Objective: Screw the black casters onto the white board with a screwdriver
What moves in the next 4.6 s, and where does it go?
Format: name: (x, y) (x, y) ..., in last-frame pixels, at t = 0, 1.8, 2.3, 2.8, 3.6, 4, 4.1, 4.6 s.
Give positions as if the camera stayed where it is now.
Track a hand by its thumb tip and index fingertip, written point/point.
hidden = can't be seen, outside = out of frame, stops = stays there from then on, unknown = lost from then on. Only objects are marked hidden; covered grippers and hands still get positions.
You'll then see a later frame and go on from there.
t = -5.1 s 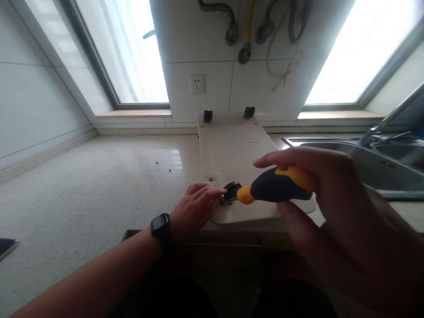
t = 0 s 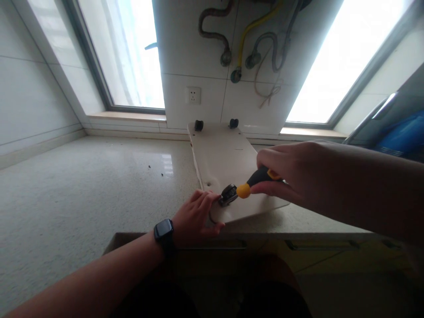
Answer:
yellow and black screwdriver: (252, 184) (260, 194) (295, 204) (322, 211) (295, 245) (300, 230) (298, 221) (294, 208)
white board with casters: (229, 165) (227, 167) (228, 167) (229, 166) (233, 175) (227, 171) (222, 168) (217, 165)
black caster: (228, 194) (230, 196) (230, 197) (231, 197) (260, 208) (263, 200) (264, 196) (261, 189)
small dark screw: (149, 166) (149, 166) (149, 166) (149, 166) (149, 166) (149, 166) (149, 166) (163, 168)
left hand: (222, 225)/(222, 197) (221, 225)/(222, 198) (221, 224)/(222, 198) (221, 226)/(223, 204) (205, 212)/(216, 202) (149, 177)/(150, 170) (146, 176)/(146, 166) (160, 179)/(166, 173)
right hand: (251, 183)/(272, 181) (256, 201)/(275, 189) unknown

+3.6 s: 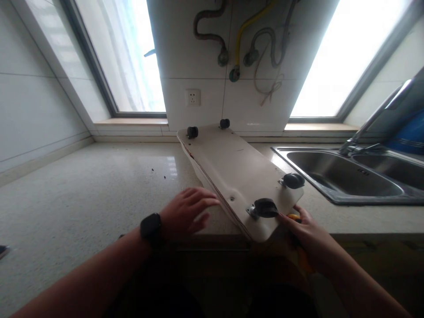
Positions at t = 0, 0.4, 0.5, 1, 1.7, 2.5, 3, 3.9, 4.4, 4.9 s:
yellow and black screwdriver: (301, 247) (308, 232) (305, 222) (301, 208) (296, 192) (286, 190) (284, 186) (276, 189) (273, 189) (263, 184)
white board with casters: (235, 175) (229, 171) (224, 169) (219, 166) (212, 163) (204, 163) (202, 161) (194, 166) stops
black caster: (264, 208) (267, 200) (268, 196) (265, 189) (262, 181) (254, 182) (254, 179) (243, 185) stops
small dark screw: (153, 170) (153, 170) (153, 170) (165, 171) hidden hidden hidden hidden hidden hidden
left hand: (206, 214)/(217, 204) (153, 180)/(154, 173) (150, 179)/(150, 170) (163, 182)/(169, 176) (178, 198)/(188, 196) (183, 197)/(191, 193) (189, 204)/(197, 205) (207, 216)/(211, 216) (207, 215)/(207, 215) (207, 214)/(205, 214)
right hand: (274, 212)/(284, 202) (273, 201)/(277, 195) (272, 197)/(275, 190) unknown

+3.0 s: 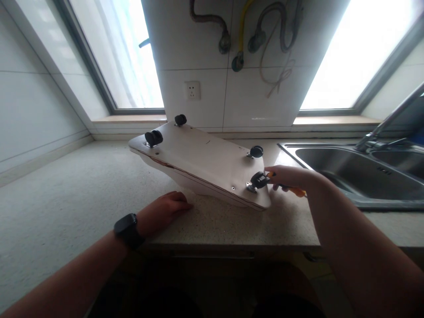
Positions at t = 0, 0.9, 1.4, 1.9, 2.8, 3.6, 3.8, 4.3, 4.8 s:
yellow and black screwdriver: (293, 189) (285, 193) (281, 192) (269, 187) hidden (268, 188) stops
white board with casters: (202, 161) (193, 166) stops
black caster: (258, 180) (247, 187) (246, 187) (246, 187) hidden (248, 188) stops
left hand: (187, 208)/(195, 209) (206, 222)/(210, 222) (205, 221)/(206, 221) (205, 220)/(204, 221) (238, 187)/(236, 189) stops
right hand: (264, 184)/(264, 181) (257, 189)/(258, 189) (254, 188)/(254, 183) (253, 188)/(252, 181) unknown

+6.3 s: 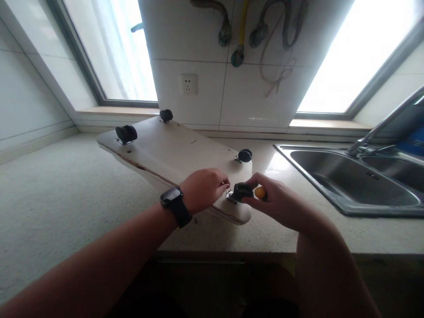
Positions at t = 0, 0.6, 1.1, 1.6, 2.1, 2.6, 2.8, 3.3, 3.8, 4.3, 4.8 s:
yellow and black screwdriver: (261, 193) (266, 194) (283, 135) (252, 148) (251, 150) (256, 151) (254, 150) (253, 147) (247, 152) (247, 150) (261, 157)
left hand: (229, 186)/(228, 189) (228, 224)/(241, 203) (232, 230)/(240, 203) (228, 225)/(240, 202) (227, 226)/(240, 204) (225, 224)/(242, 203) (225, 224)/(241, 203) (225, 225)/(236, 205) stops
right hand: (242, 199)/(250, 193) (246, 199)/(251, 190) (308, 104)/(308, 90) (253, 123)/(267, 119) (255, 124)/(266, 120) (264, 126)/(277, 124) (257, 128)/(272, 122) (249, 139)/(255, 118) (240, 137)/(255, 131) (236, 141)/(250, 135) (260, 143)/(288, 142)

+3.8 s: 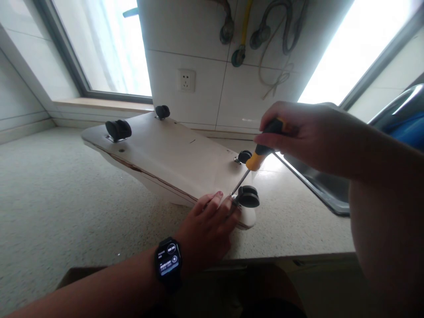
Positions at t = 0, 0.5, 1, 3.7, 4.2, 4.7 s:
yellow and black screwdriver: (258, 155) (257, 152) (269, 160) hidden hidden (266, 161)
left hand: (227, 232)/(241, 209) (227, 232)/(241, 209) (227, 231)/(239, 209) (232, 226)/(257, 208) (233, 223)/(260, 206) (232, 224)/(251, 212)
right hand: (253, 139)/(266, 133) (247, 142)/(260, 136) (268, 145)/(300, 145) unknown

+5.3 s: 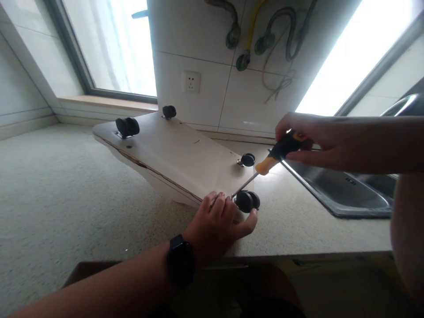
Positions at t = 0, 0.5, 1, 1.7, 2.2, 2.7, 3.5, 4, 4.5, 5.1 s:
yellow and black screwdriver: (271, 160) (269, 161) (270, 166) (269, 164) (288, 142) (332, 196) (263, 202) (263, 203) (262, 202) (264, 196)
left hand: (237, 222)/(256, 211) (237, 223)/(256, 211) (237, 222)/(256, 211) (235, 222)/(255, 210) (236, 223)/(258, 211) (232, 223)/(237, 216) (202, 207)/(194, 213) (200, 220)/(202, 226) unknown
right hand: (284, 155)/(279, 144) (282, 159)/(279, 148) (262, 152)/(291, 147) (262, 157)/(289, 154) (291, 119)/(319, 131) (295, 167)/(292, 166) (247, 208)/(244, 191) (247, 207)/(244, 194) (247, 209)/(245, 195) (251, 206)/(241, 189)

